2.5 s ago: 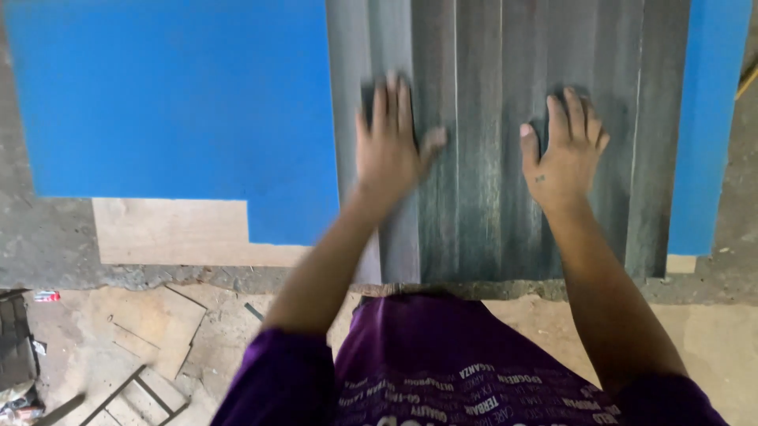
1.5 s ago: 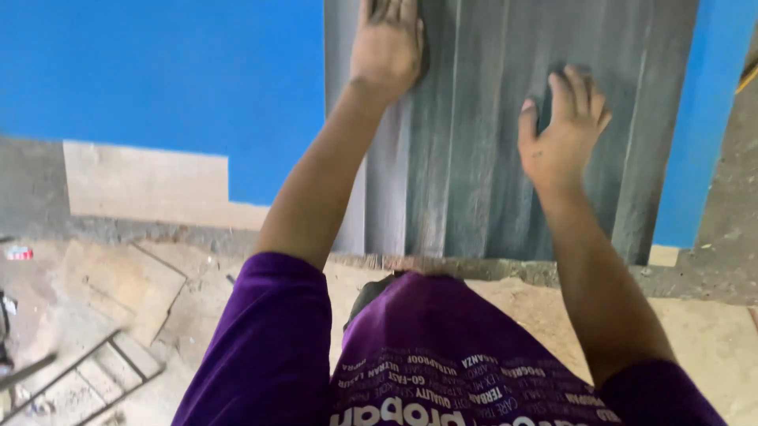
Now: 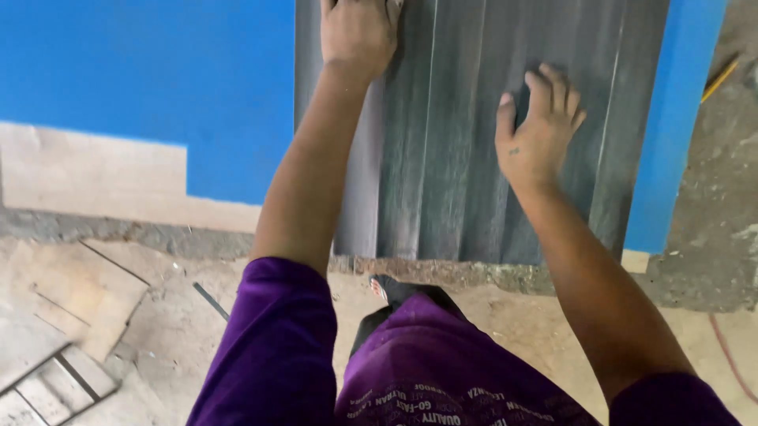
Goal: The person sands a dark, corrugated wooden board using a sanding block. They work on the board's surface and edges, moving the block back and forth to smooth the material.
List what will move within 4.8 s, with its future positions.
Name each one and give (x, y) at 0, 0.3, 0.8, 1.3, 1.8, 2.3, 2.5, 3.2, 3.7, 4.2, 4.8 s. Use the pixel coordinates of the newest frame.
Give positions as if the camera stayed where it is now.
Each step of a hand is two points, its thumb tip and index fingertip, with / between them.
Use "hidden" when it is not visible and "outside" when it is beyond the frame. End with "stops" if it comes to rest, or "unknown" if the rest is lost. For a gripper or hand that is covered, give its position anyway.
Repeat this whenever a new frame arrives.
dark flat sanding block: hidden (353, 85) outside (336, 310) (360, 336) (384, 362) (394, 298) (400, 74) (406, 16) outside outside
left hand: outside/(392, 5) (421, 134)/(374, 76) outside (350, 325)/(354, 298) outside (392, 351)/(386, 342) (423, 294)/(409, 287) (453, 96)/(416, 51) (462, 45)/outside (468, 2)/outside outside
right hand: (509, 95)/(525, 77) (503, 98)/(530, 71) (506, 93)/(526, 75) (499, 88)/(529, 66) (344, 259)/(337, 210) (459, 179)/(451, 135) (551, 145)/(558, 108) (556, 139)/(560, 105) (571, 126)/(573, 99) (576, 122)/(575, 100) (581, 125)/(582, 103)

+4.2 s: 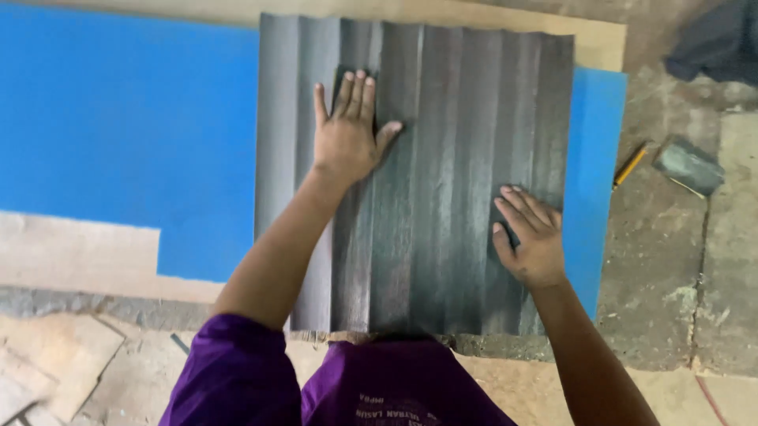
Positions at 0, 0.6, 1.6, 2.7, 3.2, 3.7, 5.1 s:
dark flat sanding block: (354, 97) (356, 31) (348, 67) (351, 119) (355, 184) hidden hidden
left hand: (400, 124)/(369, 79) (408, 47)/(370, 6) (397, 84)/(360, 49) (398, 141)/(366, 101) (387, 202)/(372, 165) unknown

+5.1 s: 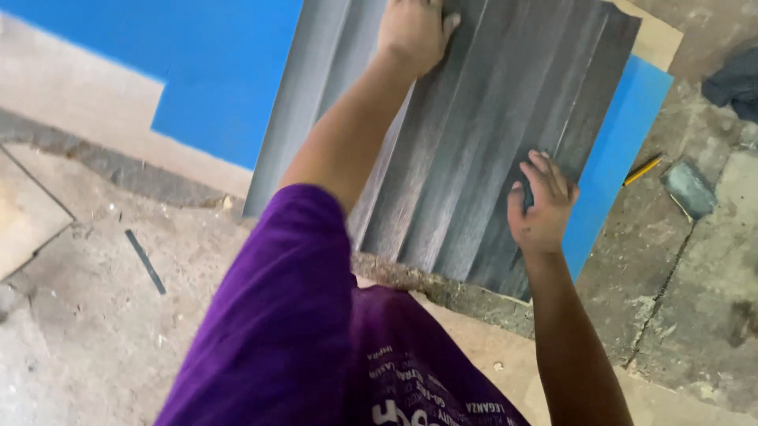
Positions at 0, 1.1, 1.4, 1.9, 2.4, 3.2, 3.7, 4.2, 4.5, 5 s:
dark flat sanding block: hidden (272, 293) (364, 179) (381, 105) (382, 100) (354, 142) (348, 163) (342, 185) (354, 165) (356, 187)
left hand: (455, 40)/outside (297, 305)/(291, 279) (258, 293)/(263, 285) (240, 337)/(242, 338) (239, 392)/(240, 398) (234, 362)/(235, 362) (256, 350)/(257, 347) (245, 347)/(245, 344) (252, 361)/(252, 363) (254, 360)/(255, 359)
right hand: (521, 183)/(522, 166) (327, 290)/(311, 258) (318, 199)/(344, 158) (326, 125)/(369, 85) (327, 116)/(370, 77) (300, 166)/(344, 116) unknown

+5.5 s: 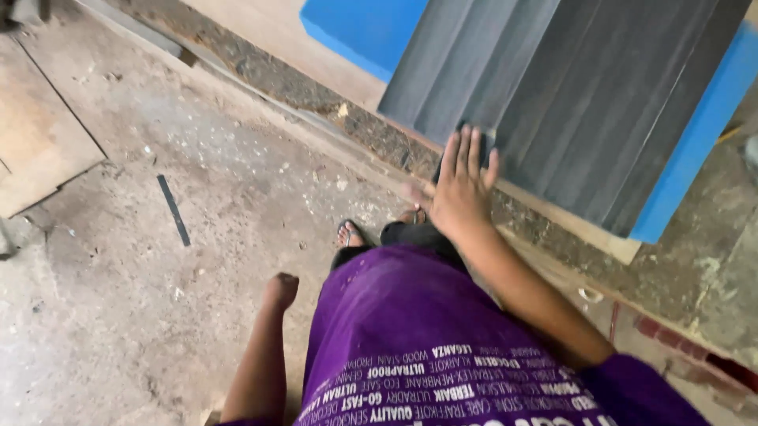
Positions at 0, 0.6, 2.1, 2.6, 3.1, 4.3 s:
dark flat sanding block: (469, 151) (474, 135) hidden (415, 265) (454, 133) (532, 5)
left hand: (295, 277)/(296, 281) (290, 275)/(289, 283) (331, 276)/(325, 278) (381, 253)/(372, 217) (458, 164)/(473, 123) (566, 70)/(543, 6)

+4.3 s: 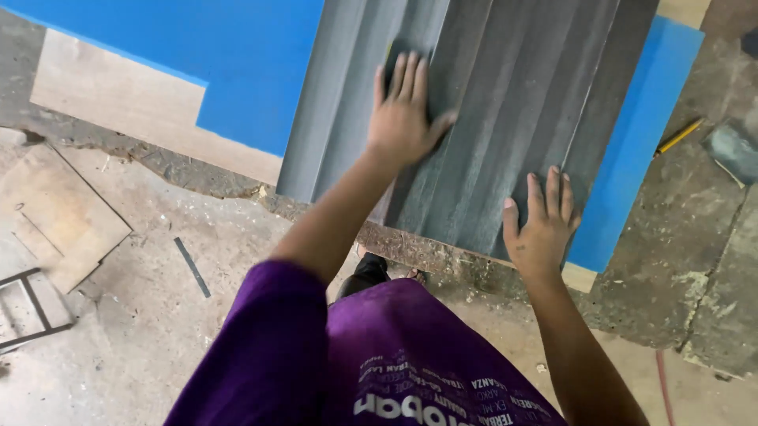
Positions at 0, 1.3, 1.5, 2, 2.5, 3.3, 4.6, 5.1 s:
dark flat sanding block: (407, 71) (424, 10) (395, 84) (338, 273) (373, 160) outside hidden (364, 204)
left hand: (457, 123)/(422, 68) (461, 35)/outside (438, 123)/(412, 81) (363, 293)/(356, 264) (422, 205)/(391, 156) (471, 21)/outside unknown

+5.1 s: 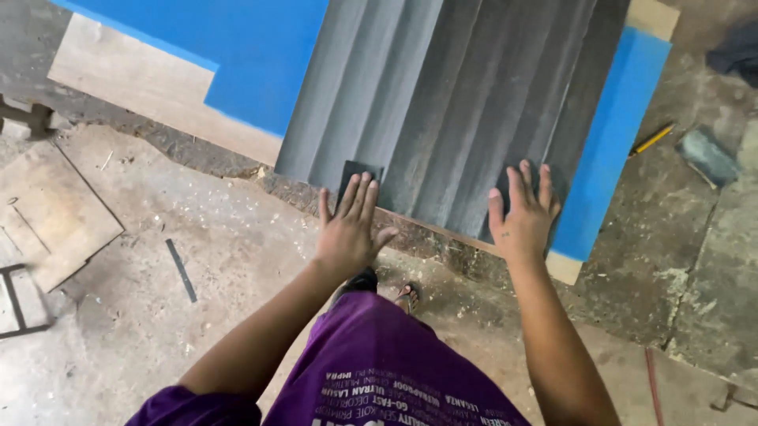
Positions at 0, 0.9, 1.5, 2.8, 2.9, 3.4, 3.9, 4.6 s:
dark flat sanding block: (360, 187) (365, 323) (377, 185) (377, 191) (380, 186) (377, 202) (405, 174) (461, 15)
left hand: (402, 224)/(379, 174) (362, 335)/(366, 319) (315, 258)/(312, 250) (235, 334)/(240, 339) (233, 341)/(236, 346) (273, 270)/(278, 264) (352, 223)/(364, 193) (351, 99)/(331, 62)
right hand: (494, 194)/(510, 172) (425, 289)/(420, 257) (358, 207)/(363, 173) (352, 220)/(362, 180) (363, 219)/(369, 179) (367, 232)/(367, 196) (366, 194)/(395, 159) (424, 21)/outside

